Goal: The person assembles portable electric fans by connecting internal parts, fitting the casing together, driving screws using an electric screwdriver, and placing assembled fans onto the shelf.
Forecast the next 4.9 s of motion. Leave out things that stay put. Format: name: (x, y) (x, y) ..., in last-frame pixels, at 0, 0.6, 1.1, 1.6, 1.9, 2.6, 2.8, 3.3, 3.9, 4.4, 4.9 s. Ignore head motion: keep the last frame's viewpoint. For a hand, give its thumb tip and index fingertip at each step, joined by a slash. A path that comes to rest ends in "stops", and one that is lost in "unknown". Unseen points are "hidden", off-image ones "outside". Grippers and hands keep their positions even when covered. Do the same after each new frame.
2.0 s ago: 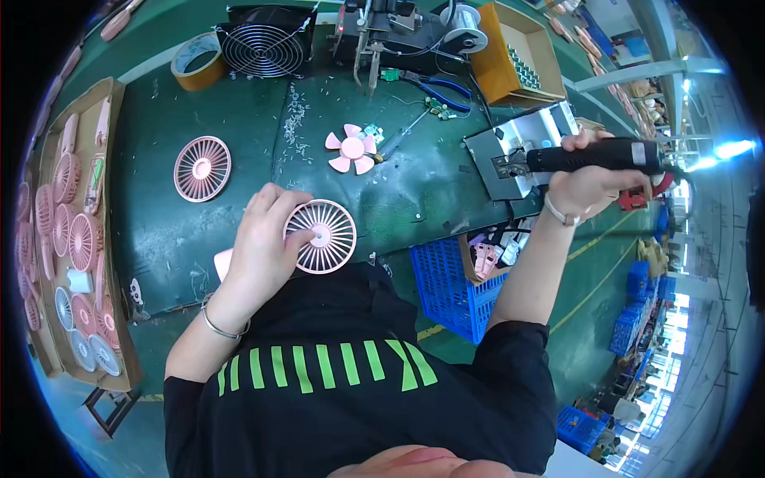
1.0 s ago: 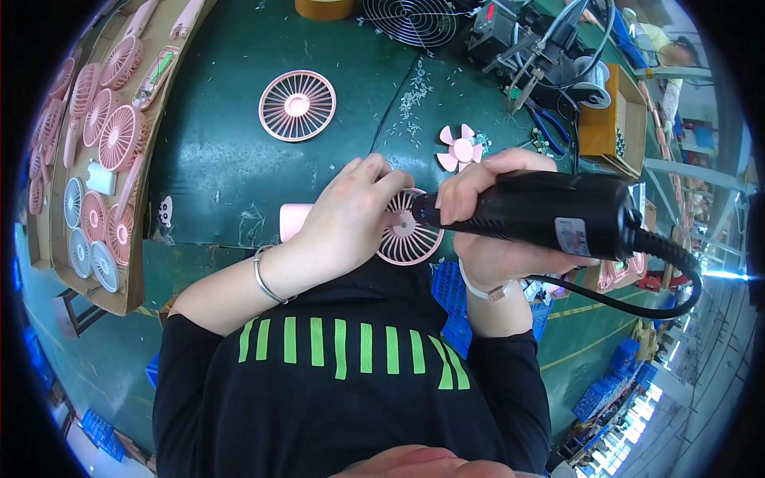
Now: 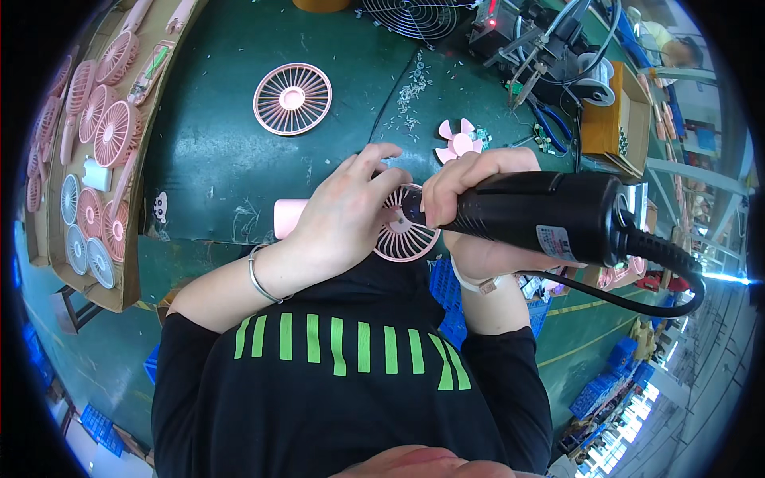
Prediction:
black electric screwdriver: (526, 215) (603, 231) (544, 214) stops
pink handheld fan: (377, 221) (370, 214) (366, 190) (358, 163) (357, 181) (318, 175) (297, 151) (276, 123) (356, 167) (360, 173) (359, 178)
pink five-blade propeller: (460, 142) (460, 142) (460, 142) (468, 172) (370, 181) (282, 184) (254, 126) (221, 105) (342, 146) hidden hidden
round pink fan grille: (293, 99) (293, 99) (293, 99) (293, 99) (293, 99) (293, 99) (298, 106) (317, 130) (398, 151) (384, 153) (380, 166)
left hand: (387, 213)/(402, 184) (387, 216)/(411, 180) (382, 257)/(389, 182) (381, 217)/(361, 136) (381, 219)/(376, 142) (279, 180)/(267, 149) (264, 193)/(285, 156) (265, 154)/(256, 123) (356, 232)/(337, 140) (363, 236)/(339, 140) (377, 221)/(346, 165)
right hand: (534, 222)/(469, 173) (626, 254)/(623, 225) (495, 174)/(500, 163) (458, 185)/(475, 157) (382, 200)/(383, 165) (293, 174)/(300, 148) (283, 95)/(301, 61) (296, 197)/(323, 79) (363, 206)/(426, 120) (350, 208)/(415, 120) (354, 213)/(415, 135)

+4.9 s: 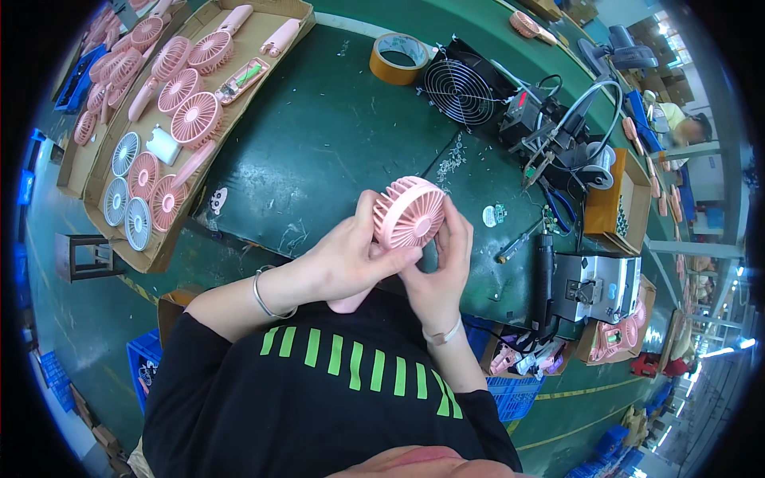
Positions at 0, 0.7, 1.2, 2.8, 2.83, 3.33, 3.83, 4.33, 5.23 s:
pink handheld fan: (388, 233) (419, 256) (309, 14) outside stops
round pink fan grille: (417, 217) (436, 259) outside hidden hidden hidden hidden hidden hidden
pink handheld fan: (164, 71) (164, 71) (164, 71) (432, 173) (430, 173) (431, 251) (429, 228) (407, 247) (361, 204)
round pink fan grille: hidden hidden hidden (467, 138) (465, 137) (447, 248) (432, 218) (436, 245) (395, 232)
left hand: (408, 258)/(391, 212) (406, 288)/(398, 238) (313, 23)/(315, 29) (423, 207)/(432, 188) (422, 206)/(431, 188) (402, 281)/(396, 258) (391, 270)/(394, 250) (375, 277)/(381, 257) (352, 246)/(394, 186)
right hand: (388, 251)/(448, 198) (512, 227)/(447, 229) (381, 232)/(382, 224) (552, 323)/(531, 308) (551, 321)/(528, 306) (442, 268)/(482, 215) (432, 263)/(519, 214) (416, 270)/(458, 210) (371, 238)/(410, 187)

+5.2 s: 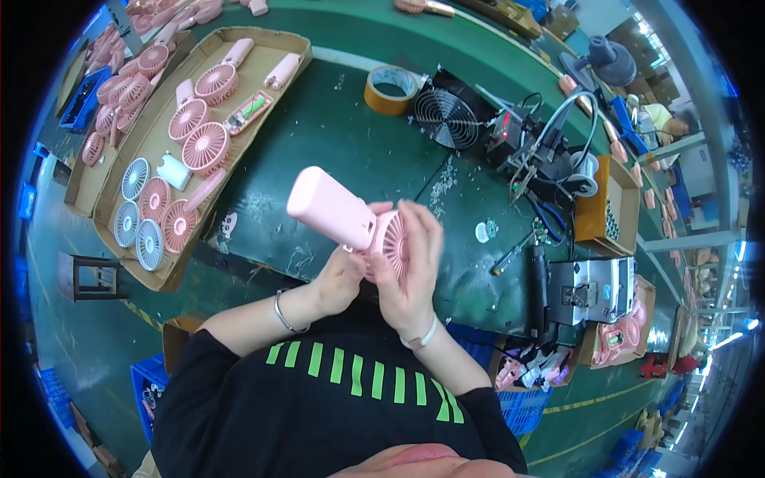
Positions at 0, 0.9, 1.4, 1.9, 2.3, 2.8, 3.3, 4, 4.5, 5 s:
pink handheld fan: (361, 227) (325, 236) (377, 223) (370, 223) (403, 218) (391, 237) (387, 221) (396, 241) (402, 258) (404, 254)
round pink fan grille: (392, 246) (407, 231) (398, 244) stops
round pink fan grille: (179, 225) (179, 225) (179, 225) (252, 221) (342, 219) (409, 210) (426, 223) (422, 225) (420, 263) (433, 256)
left hand: (355, 263)/(390, 209) (372, 250)/(314, 173) (214, 185)/(203, 154) (202, 196)/(192, 184) (326, 219)/(334, 198) (389, 265)/(395, 230) (381, 270)/(369, 195) (396, 273)/(391, 211) (402, 283)/(391, 232) (361, 285)/(359, 261)
right hand: (372, 257)/(404, 209) (405, 232)/(426, 202) (359, 277)/(375, 241) (355, 280)/(377, 242) (382, 266)/(407, 240) (393, 282)/(410, 240) (408, 256)/(447, 206) (400, 256)/(444, 207) (453, 249)/(442, 226) (483, 232)/(442, 233)

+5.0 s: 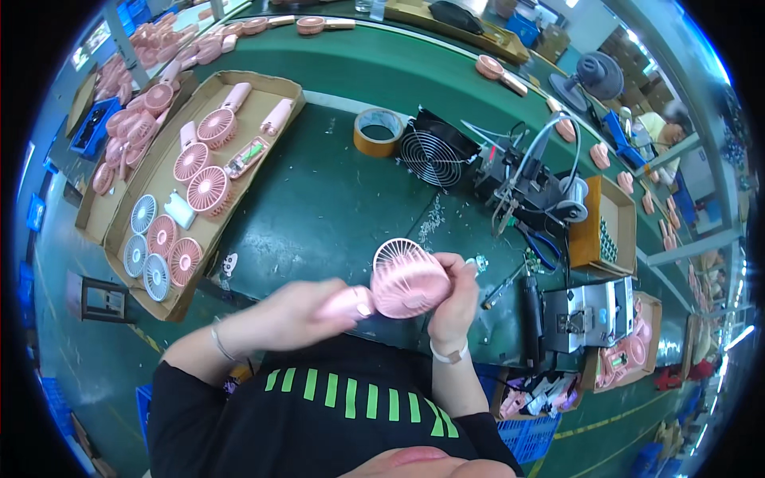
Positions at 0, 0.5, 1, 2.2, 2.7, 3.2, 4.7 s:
black electric screwdriver: (533, 319) (533, 319) (533, 319) (533, 319) (546, 322) (527, 357) (456, 384)
pink handheld fan: (388, 293) (309, 45) (303, 39) hidden hidden hidden hidden
round pink fan grille: (397, 257) (394, 268) (398, 267) (361, 203) stops
round pink fan grille: (415, 294) (350, 121) (316, 33) hidden hidden hidden hidden
pink handheld fan: (222, 118) (222, 118) (196, 101) (399, 263) (388, 266) (383, 271) (402, 287)
pink fan handle cover: hidden hidden hidden (390, 312) (391, 318) (380, 324) hidden
left hand: (350, 322)/(349, 298) (270, 92)/(260, 68) (213, 99)/(183, 86) (396, 302)/(411, 274) (386, 308)/(410, 274) (373, 311)/(404, 280) (408, 321)/(413, 307)
right hand: (468, 267)/(429, 270) (403, 279)/(409, 264) (385, 284)/(415, 250) (555, 361)/(528, 346) (576, 371)/(566, 348) (616, 386)/(594, 345) (495, 425)/(500, 379)

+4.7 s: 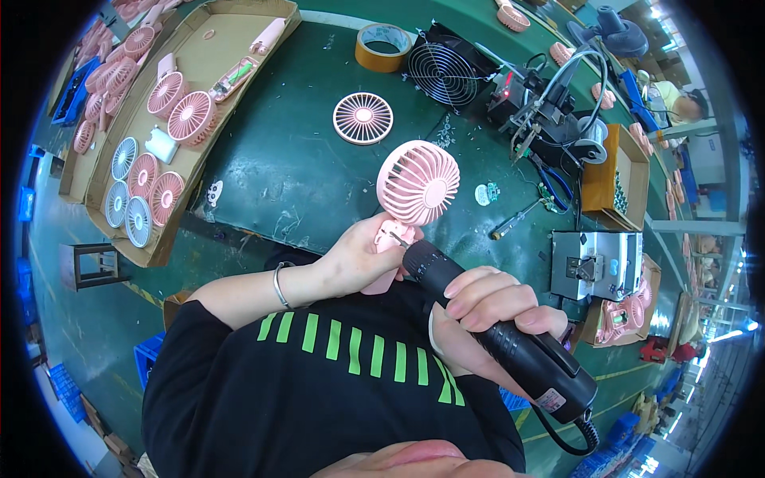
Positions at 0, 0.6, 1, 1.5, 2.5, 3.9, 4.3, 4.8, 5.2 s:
black electric screwdriver: (502, 329) (517, 335) (522, 327) (592, 257) (542, 238) stops
pink handheld fan: (406, 213) (391, 205) (394, 209) (393, 202) (380, 212) (403, 217) (390, 220) (381, 184) (386, 191)
left hand: (413, 250)/(419, 235) (408, 250)/(419, 233) (413, 256)/(421, 237) (402, 243)/(430, 221) (397, 220)/(399, 203) (409, 221)/(415, 210) (390, 215)/(411, 204) (386, 205)/(408, 199) (390, 218)/(404, 207)
right hand: (521, 378)/(529, 322) (549, 394)/(554, 329) (534, 392)/(541, 320) (612, 288)/(609, 254) (388, 247)/(408, 227) (407, 250)/(420, 227) (423, 220)/(447, 186) (418, 215)/(422, 210) (407, 219)/(414, 214)

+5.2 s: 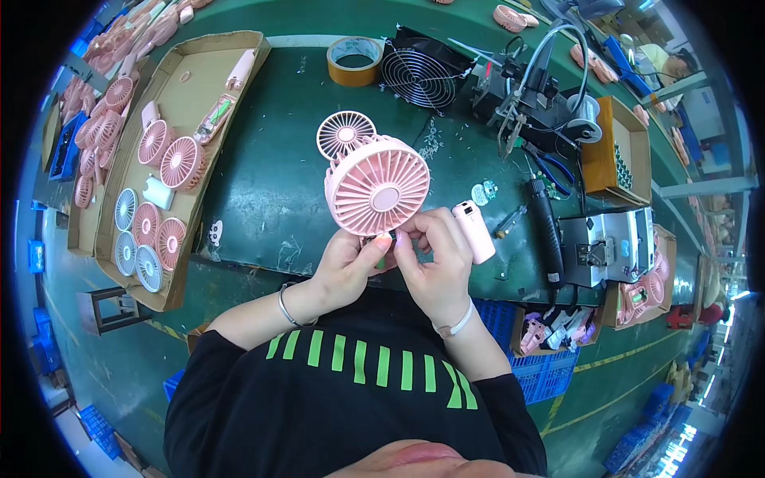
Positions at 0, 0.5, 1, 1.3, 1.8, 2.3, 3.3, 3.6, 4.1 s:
black electric screwdriver: (546, 228) (546, 228) (546, 228) (546, 228) (546, 228) (546, 228) (564, 234) (593, 270) (565, 300)
pink handheld fan: (378, 210) (347, 206) (350, 197) (360, 194) (358, 196) (365, 201) (396, 206) (381, 213) (386, 222)
pink fan handle cover: (473, 232) (473, 232) (473, 232) (473, 232) (380, 241) (379, 248) (385, 259) hidden hidden
left hand: (386, 237)/(399, 223) (368, 230)/(387, 198) (364, 220)/(384, 194) (367, 215)/(387, 190) (367, 218)/(380, 193) (383, 229)/(388, 201) (406, 254)/(413, 211) (374, 260)/(410, 230) (403, 261)/(422, 244)
right hand: (403, 235)/(409, 230) (385, 256)/(386, 228) (399, 261)/(397, 231) (469, 254)/(484, 227) (382, 267)/(399, 231) (381, 277)/(395, 242) (594, 293)/(585, 275) (663, 296)/(656, 262) (603, 362)/(580, 266)

